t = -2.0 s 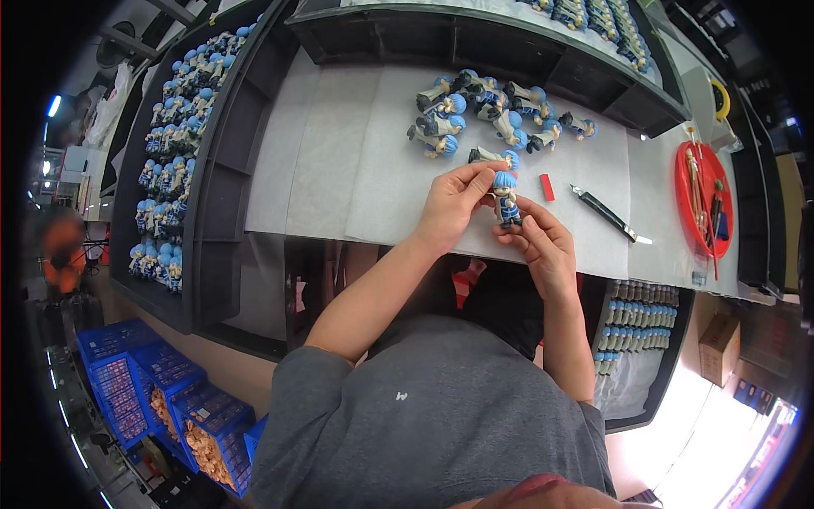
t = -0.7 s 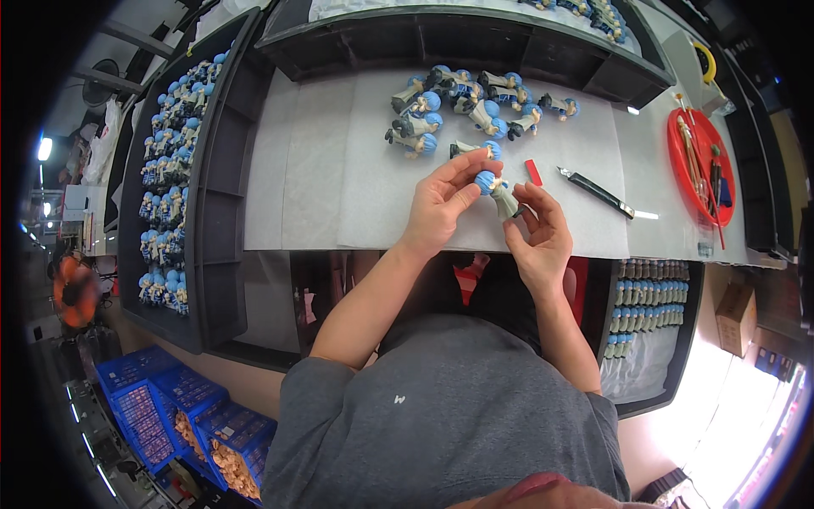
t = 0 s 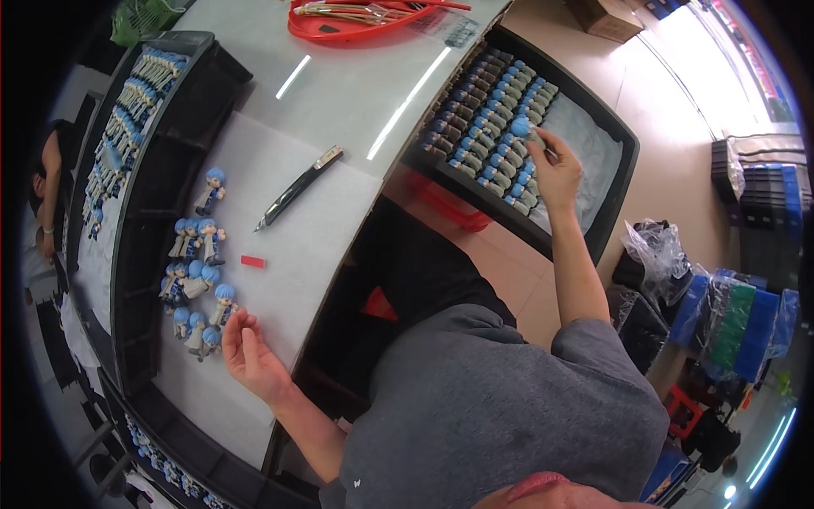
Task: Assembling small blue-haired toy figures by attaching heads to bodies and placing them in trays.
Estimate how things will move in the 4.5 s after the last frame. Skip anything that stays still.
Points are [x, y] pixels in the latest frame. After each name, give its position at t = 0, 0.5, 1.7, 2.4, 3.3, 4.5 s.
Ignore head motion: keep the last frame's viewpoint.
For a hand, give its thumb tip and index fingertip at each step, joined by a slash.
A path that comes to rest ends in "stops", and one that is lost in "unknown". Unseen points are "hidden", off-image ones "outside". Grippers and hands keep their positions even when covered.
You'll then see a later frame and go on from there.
blue-haired toy figure: [528, 132] [531, 162] hidden hidden hidden hidden
blue-haired toy figure: [224, 304] [224, 304] [235, 311] [242, 309] [242, 306] [249, 308]
left hand: [245, 332]/[232, 315] [241, 340]/[229, 327] [216, 325]/[212, 305] [223, 325]/[217, 304] [234, 324]/[214, 305] [237, 324]/[222, 305]
right hand: [529, 144]/[537, 130] [532, 163]/[538, 158] [251, 312]/[238, 299] [256, 305]/[242, 289] [264, 316]/[237, 276] [279, 302]/[239, 283]

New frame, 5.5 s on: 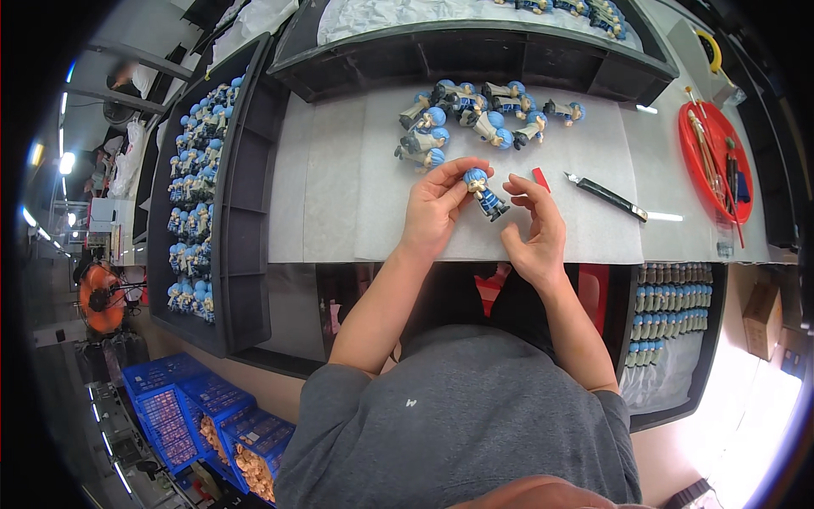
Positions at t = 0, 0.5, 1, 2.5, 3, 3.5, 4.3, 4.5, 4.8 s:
blue-haired toy figure: [485, 193] [591, 219] [662, 362] hidden hidden hidden hidden hidden hidden
blue-haired toy figure: [488, 126] [488, 126] [488, 126] [489, 175] [493, 183] [499, 183] stops
left hand: [468, 181]/[477, 158] [462, 191]/[468, 178] [451, 182]/[459, 174] [473, 170]/[481, 146] [475, 175]/[482, 156] [474, 176]/[482, 157] [473, 182]/[479, 160] stops

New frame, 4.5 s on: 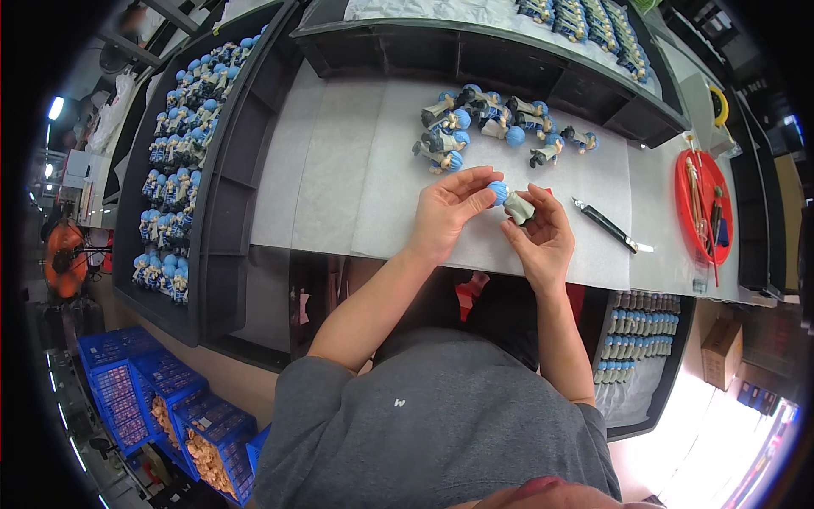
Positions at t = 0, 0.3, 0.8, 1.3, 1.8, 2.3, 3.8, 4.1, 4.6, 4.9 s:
blue-haired toy figure: [510, 201] [505, 200] [493, 208] [644, 372] [626, 365] hidden hidden hidden hidden hidden
blue-haired toy figure: [444, 141] [444, 141] hidden hidden hidden [461, 141] [510, 197] stops
left hand: [487, 193]/[493, 171] [484, 196]/[489, 170] [475, 204]/[483, 172] [451, 185]/[460, 170] [445, 189]/[449, 172] [468, 172]/[474, 158] [496, 183]/[506, 171] stops
right hand: [505, 225]/[529, 187] [500, 226]/[528, 186] [508, 226]/[517, 206] [640, 372]/[646, 372] [627, 364]/[629, 365] [669, 352]/[677, 357] [515, 219]/[516, 192] [504, 230]/[515, 191] [503, 230]/[517, 189] [503, 232]/[522, 188]

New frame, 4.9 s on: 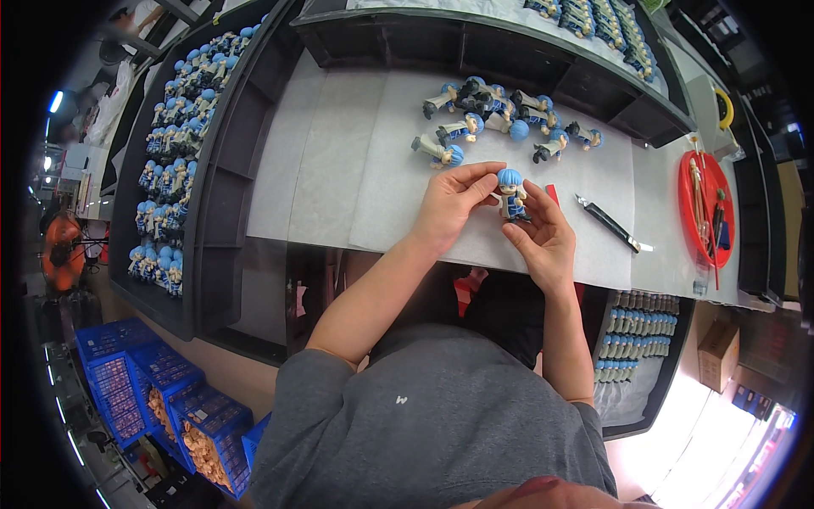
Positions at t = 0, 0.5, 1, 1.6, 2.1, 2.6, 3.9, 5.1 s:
blue-haired toy figure: [511, 195] [512, 196] [511, 191] [515, 196] [511, 195] [682, 308] hidden hidden
blue-haired toy figure: [439, 151] [439, 151] [439, 151] [439, 151] [439, 151] [439, 151] [434, 144] [510, 193]
left hand: [492, 178]/[505, 168] [493, 176]/[506, 168] [493, 179]/[505, 162] [499, 190]/[504, 166] [502, 196]/[505, 169] [479, 198]/[489, 177] [446, 164]/[464, 146] [501, 183]/[506, 164]
right hand: [504, 228]/[524, 184] [503, 229]/[527, 184] [513, 225]/[535, 185] [511, 228]/[538, 183] [512, 224]/[535, 182] [672, 313]/[684, 308] [674, 349]/[680, 351] [515, 224]/[536, 188]

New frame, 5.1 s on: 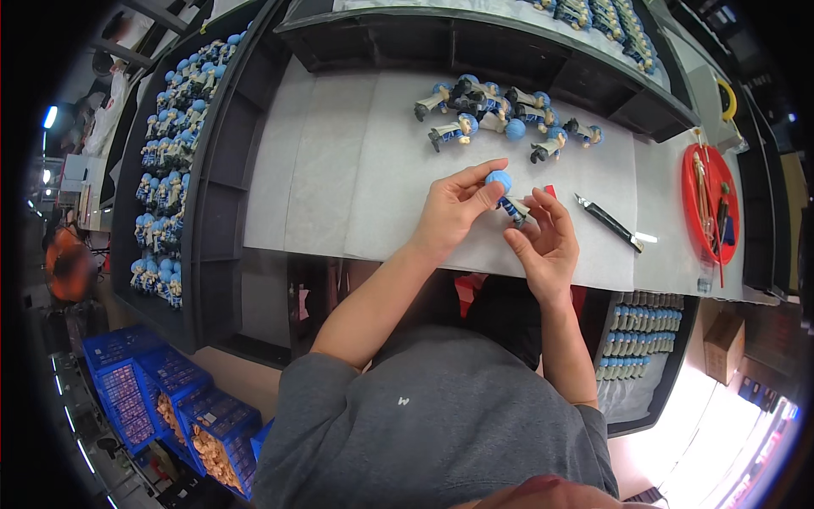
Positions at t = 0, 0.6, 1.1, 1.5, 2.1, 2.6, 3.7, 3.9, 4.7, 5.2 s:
blue-haired toy figure: [507, 197] [512, 201] [508, 200] [610, 243] [644, 374] hidden hidden hidden hidden hidden
blue-haired toy figure: [454, 131] [454, 131] [454, 131] [454, 131] [454, 131] [454, 131] [489, 187] [496, 189] stops
left hand: [498, 188]/[504, 166] [493, 187]/[504, 167] [491, 188]/[501, 163] [474, 188]/[487, 173] [461, 182]/[472, 168] [493, 200]/[503, 190] [478, 170]/[493, 155] stops
right hand: [514, 229]/[535, 191] [506, 231]/[532, 191] [503, 230]/[523, 196] [615, 263]/[629, 244] [642, 379]/[649, 375] [648, 365]/[648, 367] [500, 214]/[503, 184] [511, 212]/[510, 186] unknown

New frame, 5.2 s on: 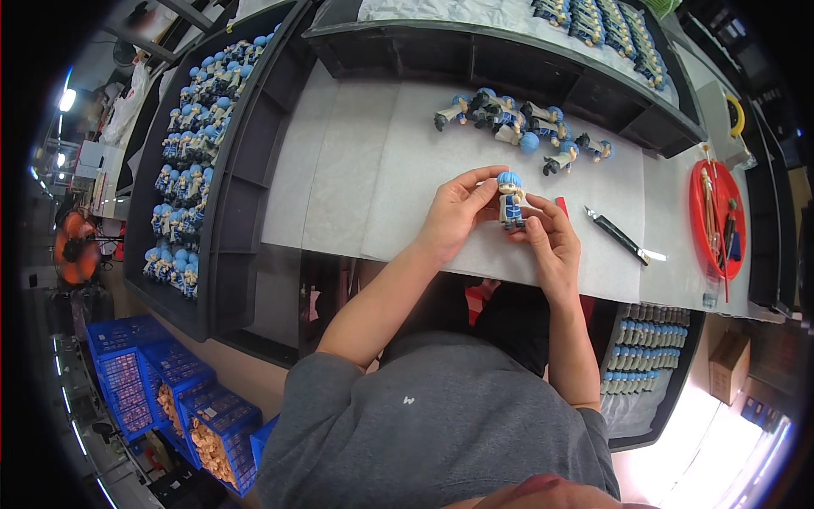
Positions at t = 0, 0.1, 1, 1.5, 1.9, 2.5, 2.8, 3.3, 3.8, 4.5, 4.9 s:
blue-haired toy figure: [511, 200] [511, 200] [514, 200] [526, 225] [522, 224] [528, 226] stops
small red sanding block: [561, 205] [561, 205] [561, 205] [561, 205] [568, 209] [579, 216] [566, 224] [557, 213] [539, 221] [543, 210] [550, 210]
left hand: [492, 182]/[508, 172] [492, 181]/[508, 172] [503, 196]/[509, 176] [529, 242]/[522, 218] [523, 237]/[519, 215] [530, 245]/[525, 217] [526, 244]/[525, 214] [528, 243]/[526, 215] [531, 249]/[527, 220] stops
right hand: [530, 220]/[527, 197] [532, 218]/[526, 197] [522, 225]/[543, 191] [596, 221]/[602, 207] [613, 227]/[620, 214] [585, 223]/[586, 210] [576, 220]/[564, 207] [559, 220]/[563, 207] [548, 219]/[559, 209] [547, 215]/[565, 216] [551, 214]/[569, 217]

